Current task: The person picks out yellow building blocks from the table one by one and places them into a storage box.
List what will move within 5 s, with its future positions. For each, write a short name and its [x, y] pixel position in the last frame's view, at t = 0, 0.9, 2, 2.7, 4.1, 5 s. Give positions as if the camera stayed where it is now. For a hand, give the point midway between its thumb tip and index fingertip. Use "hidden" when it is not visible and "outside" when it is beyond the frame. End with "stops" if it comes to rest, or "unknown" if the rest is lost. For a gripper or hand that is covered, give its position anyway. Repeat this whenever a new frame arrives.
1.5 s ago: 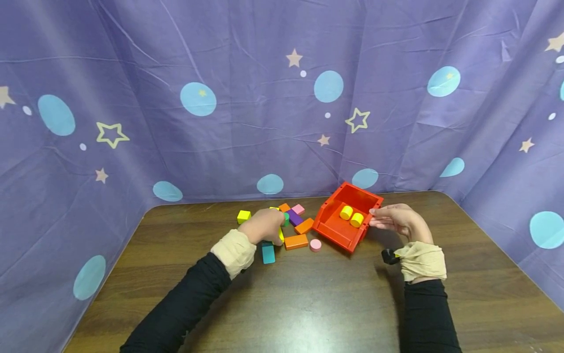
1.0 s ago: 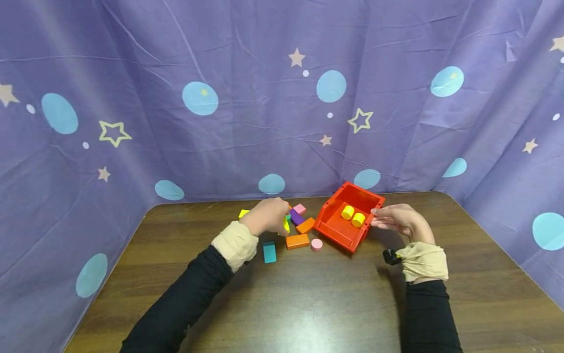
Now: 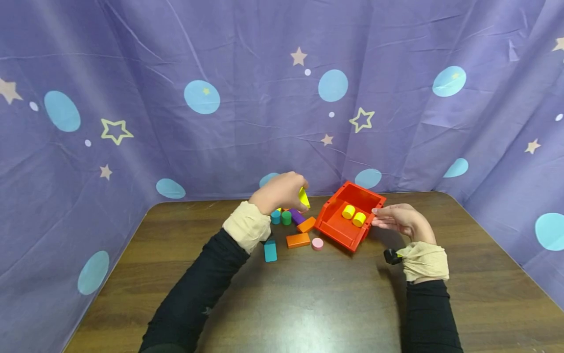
long yellow rectangular block: [304, 199] [326, 197] [341, 202] [345, 210] [349, 218] [349, 224]
left hand: [299, 204] [316, 202] [330, 204] [343, 208] [346, 213] [345, 217]

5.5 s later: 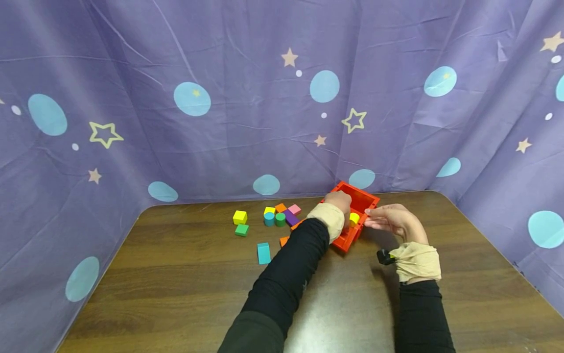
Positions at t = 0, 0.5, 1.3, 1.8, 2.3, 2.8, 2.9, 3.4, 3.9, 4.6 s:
left hand: [339, 220] [338, 218] [338, 216] [339, 210] [334, 201] [313, 193] [308, 191] [285, 189] [268, 190] [246, 203]

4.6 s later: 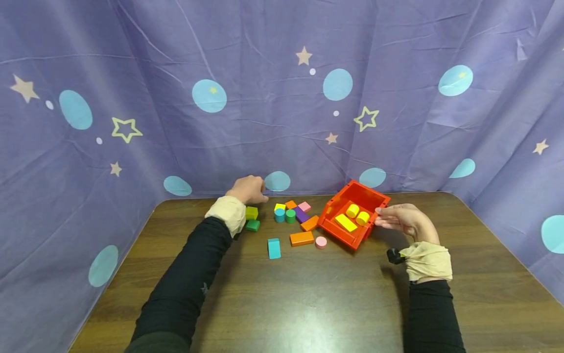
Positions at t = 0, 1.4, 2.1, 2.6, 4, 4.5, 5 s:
yellow cube block: [251, 213] [251, 213] [256, 211] [256, 210] [258, 209] [261, 202] [281, 191]
left hand: [257, 199] [247, 210] [249, 210] [250, 209] [248, 212] [255, 205] [276, 194]

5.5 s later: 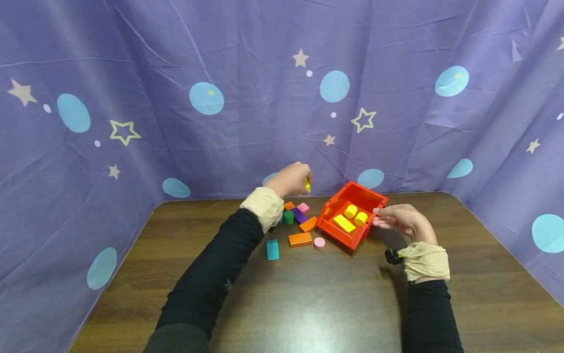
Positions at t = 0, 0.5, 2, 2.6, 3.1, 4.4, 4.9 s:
yellow cube block: [308, 186] [331, 187] [341, 215] hidden hidden hidden hidden
left hand: [302, 190] [324, 189] [341, 211] [337, 212] [341, 206] unknown

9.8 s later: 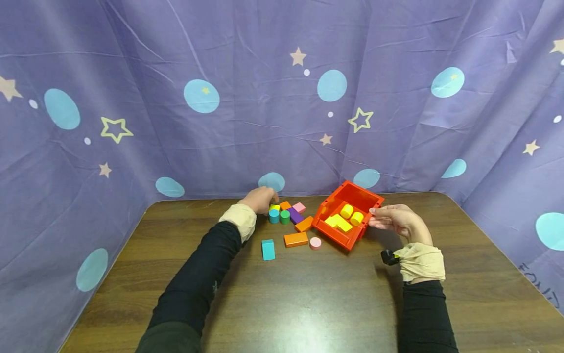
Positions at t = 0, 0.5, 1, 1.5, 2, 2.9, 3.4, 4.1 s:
yellow cube block: [274, 208] [275, 208] [273, 208] [270, 208] [269, 201] [304, 187] [324, 193] [344, 213]
left hand: [264, 209] [268, 207] [265, 210] [261, 211] [260, 204] [297, 191] [316, 195] [334, 210]

